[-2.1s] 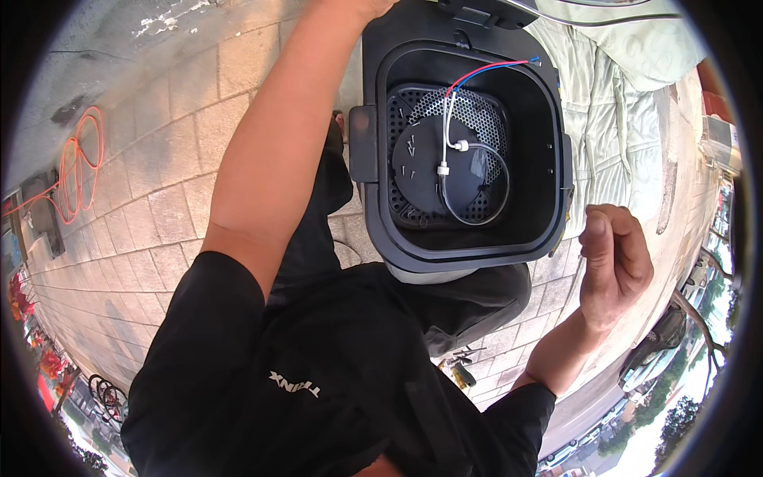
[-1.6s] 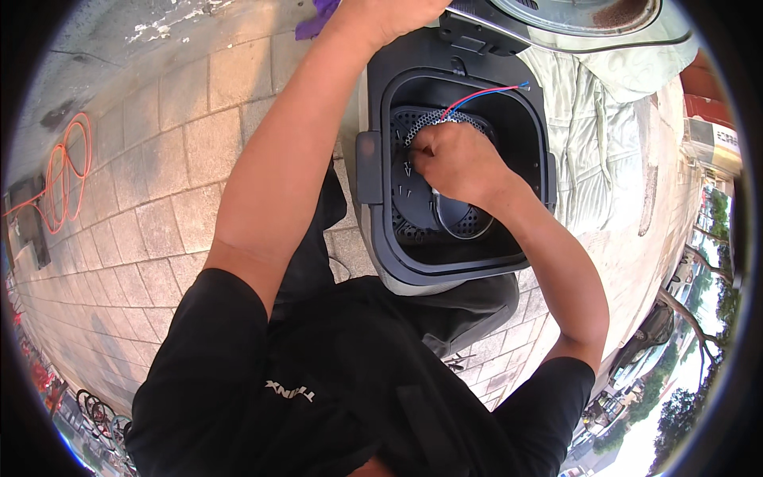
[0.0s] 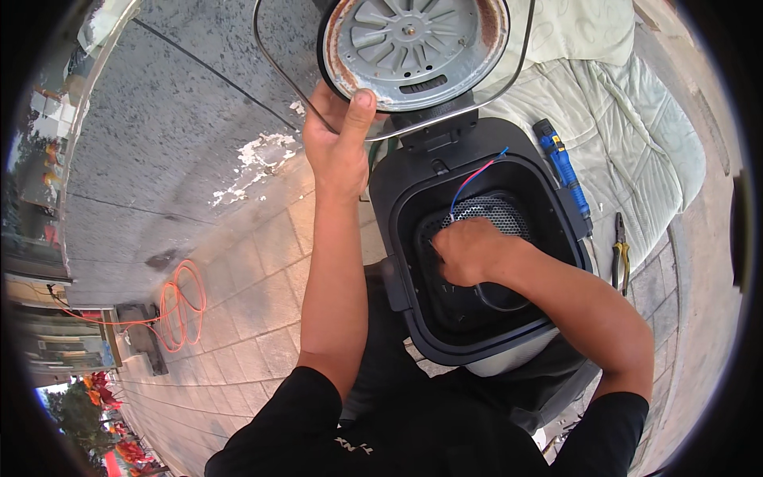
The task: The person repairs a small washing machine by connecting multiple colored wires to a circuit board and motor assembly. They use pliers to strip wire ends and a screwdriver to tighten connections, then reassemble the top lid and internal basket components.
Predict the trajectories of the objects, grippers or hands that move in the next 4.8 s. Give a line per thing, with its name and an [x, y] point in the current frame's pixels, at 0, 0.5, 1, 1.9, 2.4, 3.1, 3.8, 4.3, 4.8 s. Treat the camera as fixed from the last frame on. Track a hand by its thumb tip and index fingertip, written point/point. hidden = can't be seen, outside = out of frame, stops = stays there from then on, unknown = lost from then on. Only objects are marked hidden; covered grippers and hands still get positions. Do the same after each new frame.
ring heating element with red and blue wires: [503, 292] [503, 292] [503, 292] [503, 292] [503, 292] [503, 292] [509, 275] [555, 257] [628, 130]
appliance lid with round metal liner: [411, 32] [404, 34] [402, 32] [385, 40] [376, 44] hidden hidden hidden hidden
left hand: [363, 91]/[356, 75] [357, 97]/[355, 78] [355, 91]/[354, 73] [360, 79]/[366, 65] [344, 88]/[342, 74] [330, 88]/[335, 74] [361, 75]/[363, 63] [371, 74]/[372, 63] [359, 84]/[363, 65]
right hand: [454, 266]/[455, 259] [454, 269]/[455, 261] [456, 268]/[454, 260] [514, 208]/[510, 206] [643, 183]/[638, 175] [606, 208]/[604, 198] [462, 246]/[483, 243] [595, 212]/[596, 222] [669, 89]/[659, 100]

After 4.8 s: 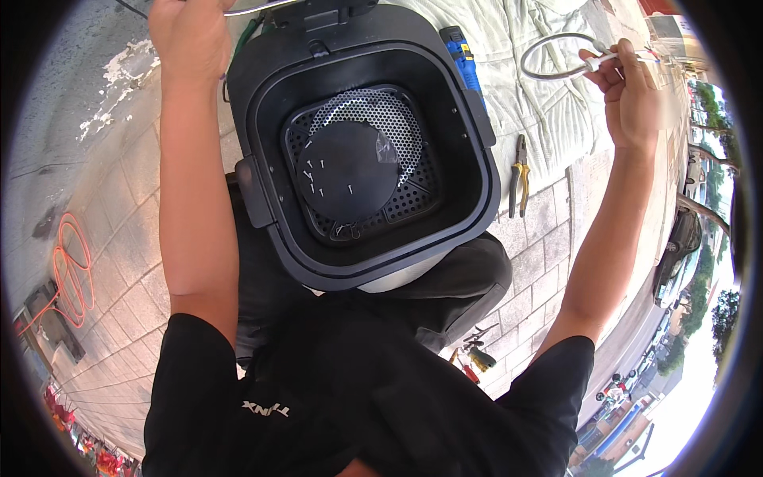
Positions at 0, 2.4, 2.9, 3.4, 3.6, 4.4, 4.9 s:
round black plastic cover plate: [347, 171] [333, 162] [351, 139] [387, 108] [421, 95] [542, 104] [530, 123]
right hand: [622, 44]/[604, 47] [386, 197]/[378, 189] [413, 177]/[406, 169] [454, 164]/[456, 155] [487, 165]/[486, 154] [566, 167]/[567, 159] [541, 172]/[544, 167]

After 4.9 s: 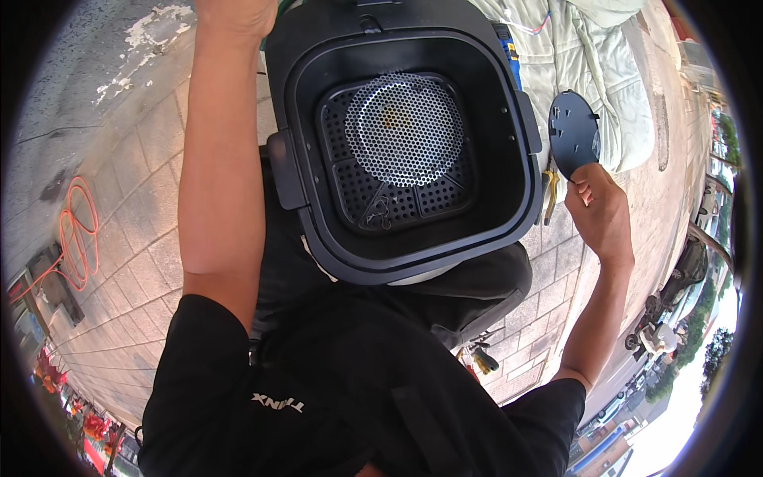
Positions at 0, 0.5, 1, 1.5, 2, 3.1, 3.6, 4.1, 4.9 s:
round black plastic cover plate: [573, 136] [551, 139] [547, 161] hidden hidden hidden hidden hidden hidden
right hand: [576, 186]/[580, 182] [546, 189]/[550, 186] [520, 204]/[527, 196] [512, 208]/[511, 193] [517, 206]/[519, 196] [408, 110]/[402, 108] [408, 113]/[403, 107] [404, 115]/[403, 111] [400, 116]/[401, 113]

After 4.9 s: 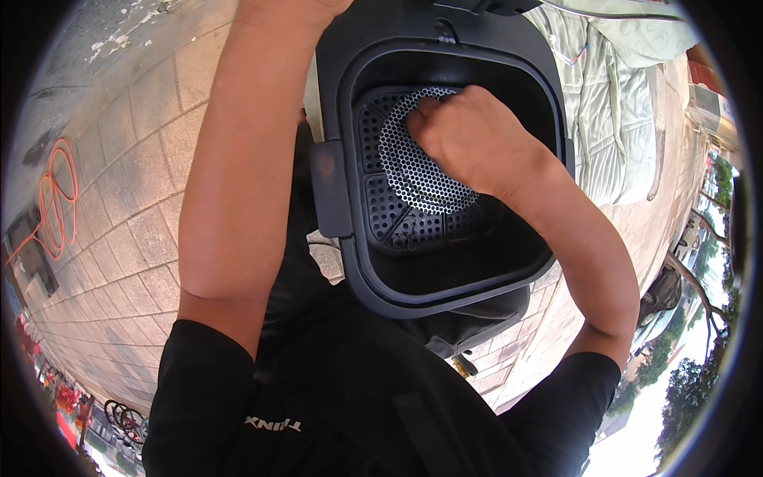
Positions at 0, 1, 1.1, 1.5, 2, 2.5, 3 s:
small metal screw: hidden [530, 176] [534, 178] [570, 194] [577, 176] [564, 172] [562, 165]
right hand: [440, 131]/[440, 127] [525, 187]/[544, 185] [528, 191]/[548, 188] [566, 197]/[586, 176] [583, 186]/[583, 156] [571, 178]/[567, 144] [568, 181]/[562, 146]

